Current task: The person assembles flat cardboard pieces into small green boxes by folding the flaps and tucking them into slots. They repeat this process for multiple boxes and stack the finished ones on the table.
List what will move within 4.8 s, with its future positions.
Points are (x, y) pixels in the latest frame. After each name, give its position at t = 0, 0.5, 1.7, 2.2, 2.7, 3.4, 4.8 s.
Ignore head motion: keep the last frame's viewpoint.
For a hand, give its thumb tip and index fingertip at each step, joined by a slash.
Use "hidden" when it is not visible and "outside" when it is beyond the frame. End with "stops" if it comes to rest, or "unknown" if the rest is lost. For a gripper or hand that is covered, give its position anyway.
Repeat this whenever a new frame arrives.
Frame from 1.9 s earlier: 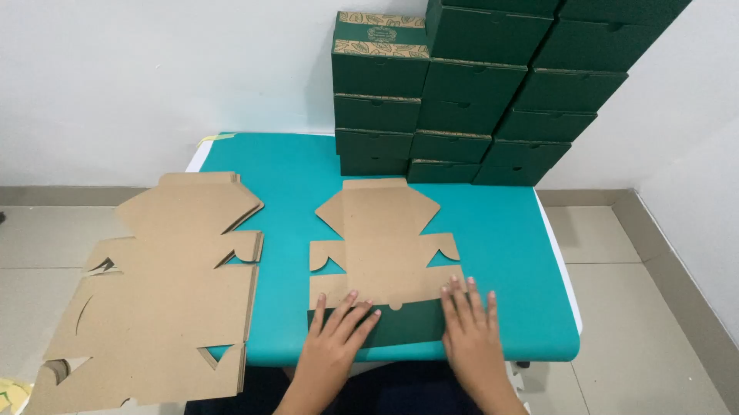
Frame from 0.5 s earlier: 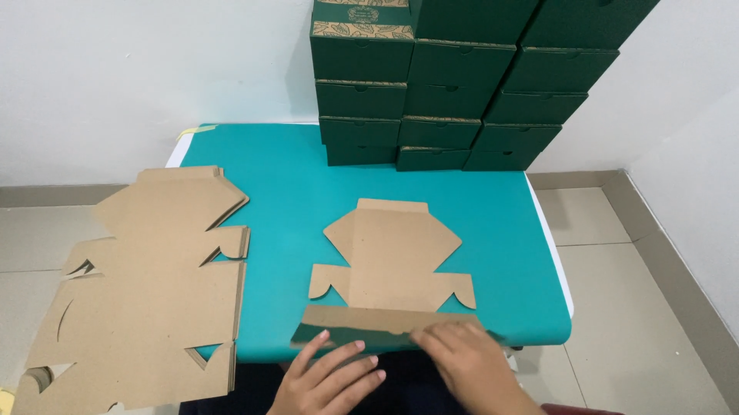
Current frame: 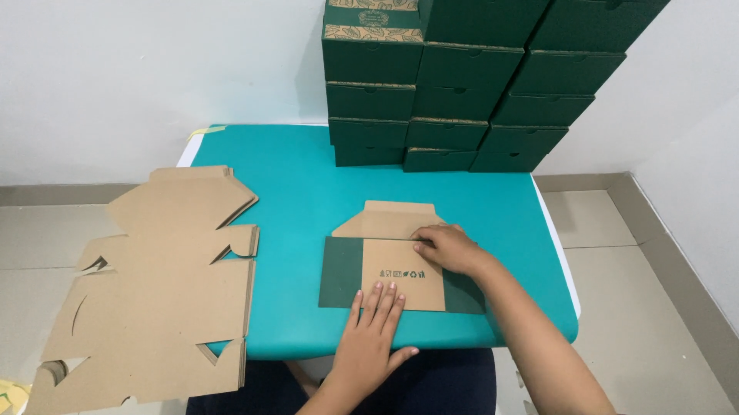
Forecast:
green and brown cardboard box blank: (401, 263) (401, 262) (420, 264) (406, 238) (403, 240) (406, 238) (420, 254)
left hand: (420, 351)/(404, 294) (414, 363)/(405, 294) (348, 283)/(340, 250) (370, 259)/(356, 229) (422, 357)/(393, 290) (411, 349)/(397, 297) (315, 293)/(316, 277)
right hand: (415, 247)/(411, 244) (424, 320)/(423, 299) (471, 311)/(492, 275) (410, 311)/(416, 281) (409, 308)/(405, 284) (466, 229)/(463, 218) (370, 331)/(382, 299)

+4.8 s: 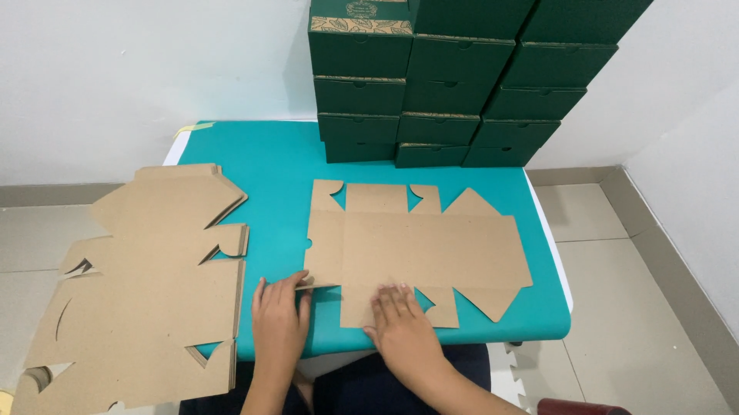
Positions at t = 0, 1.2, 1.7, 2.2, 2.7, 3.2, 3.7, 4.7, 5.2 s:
left hand: (306, 292)/(308, 275) (328, 302)/(320, 274) (330, 306)/(321, 278) (347, 327)/(349, 280) (356, 337)/(351, 285) (357, 317)/(343, 277) (353, 300)/(344, 277) (414, 326)/(406, 280) (430, 324)/(417, 280)

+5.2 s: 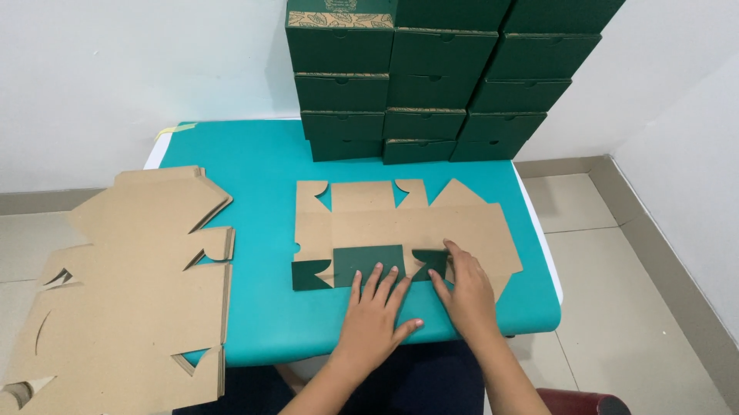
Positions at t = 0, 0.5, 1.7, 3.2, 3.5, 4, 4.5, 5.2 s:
green and brown cardboard box blank: (405, 239) (405, 238) (404, 236) (368, 244) (367, 245) (373, 268) (413, 264) (398, 253)
left hand: (424, 321)/(410, 276) (429, 321)/(414, 276) (430, 320)/(415, 277) (429, 378)/(449, 324) (432, 368)/(446, 328) (431, 376)/(433, 378) (301, 308)/(306, 300) (299, 312)/(295, 296)
right hand: (432, 273)/(444, 243) (429, 289)/(422, 278) (450, 290)/(449, 271) (450, 329)/(445, 302) (457, 291)/(454, 266) (497, 323)/(462, 292) (433, 349)/(424, 335) (324, 294)/(322, 268)

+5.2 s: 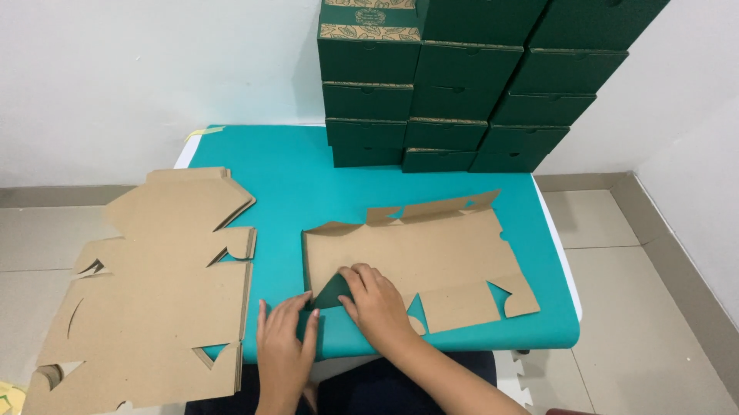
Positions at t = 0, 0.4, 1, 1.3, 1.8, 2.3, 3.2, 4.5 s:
left hand: (317, 314)/(314, 298) (333, 335)/(329, 299) (365, 330)/(359, 293) (377, 327)/(382, 292) (377, 327)/(370, 301) (379, 330)/(376, 302) stops
right hand: (342, 297)/(341, 271) (347, 320)/(339, 302) (378, 351)/(371, 327) (393, 343)/(385, 329) (394, 300)/(395, 273) (381, 310)/(380, 297) (385, 324)/(387, 296) (448, 317)/(446, 298)

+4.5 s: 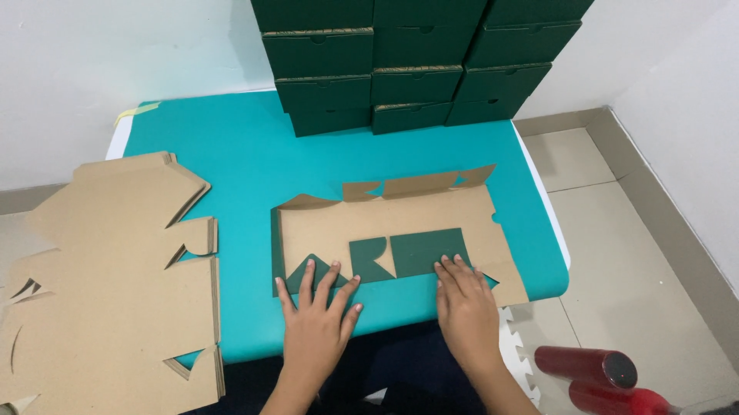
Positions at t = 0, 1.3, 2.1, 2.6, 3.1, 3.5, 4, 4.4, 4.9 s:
left hand: (361, 307)/(359, 279) (464, 318)/(443, 268) (485, 326)/(482, 277) (474, 320)/(473, 278) (442, 252)/(435, 223) (452, 228)/(427, 206) (432, 268)/(433, 264) (430, 266)/(433, 262) (399, 260)/(409, 235)
right hand: (436, 285)/(433, 265) (528, 287)/(514, 259) (497, 269)/(502, 249) (508, 278)/(511, 258) (503, 274)/(498, 261) (502, 280)/(495, 271) (466, 269)/(463, 258) (460, 268)/(452, 257) (447, 268)/(438, 257)

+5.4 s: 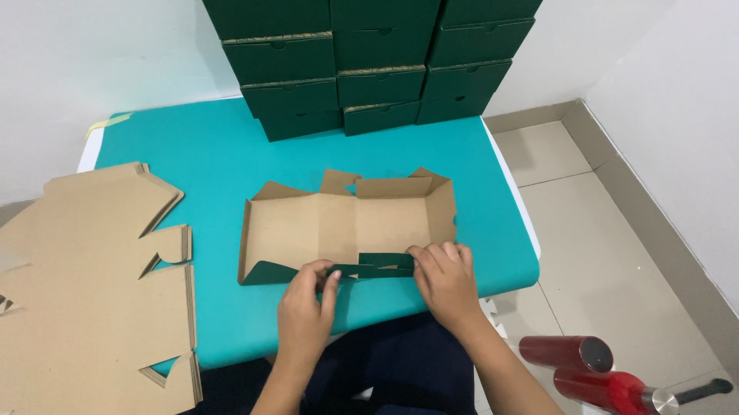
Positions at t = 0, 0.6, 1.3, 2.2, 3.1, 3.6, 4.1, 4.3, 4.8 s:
green and brown cardboard box blank: (351, 227) (358, 222) (370, 226) (401, 210) stops
left hand: (337, 276)/(335, 268) (395, 266)/(396, 256) (369, 285)/(378, 282) (372, 281)/(374, 266) (367, 275)/(372, 265) (370, 276)/(374, 267) (370, 275)/(374, 266) (370, 276)/(373, 269) (354, 278)/(359, 263)
right hand: (418, 260)/(409, 253) (418, 263)/(409, 255) (492, 227)/(476, 218) (409, 261)/(404, 256) (406, 260)/(396, 251) (406, 264)/(391, 258) (403, 267)/(385, 261) (393, 268)/(375, 250) (395, 268)/(374, 247)

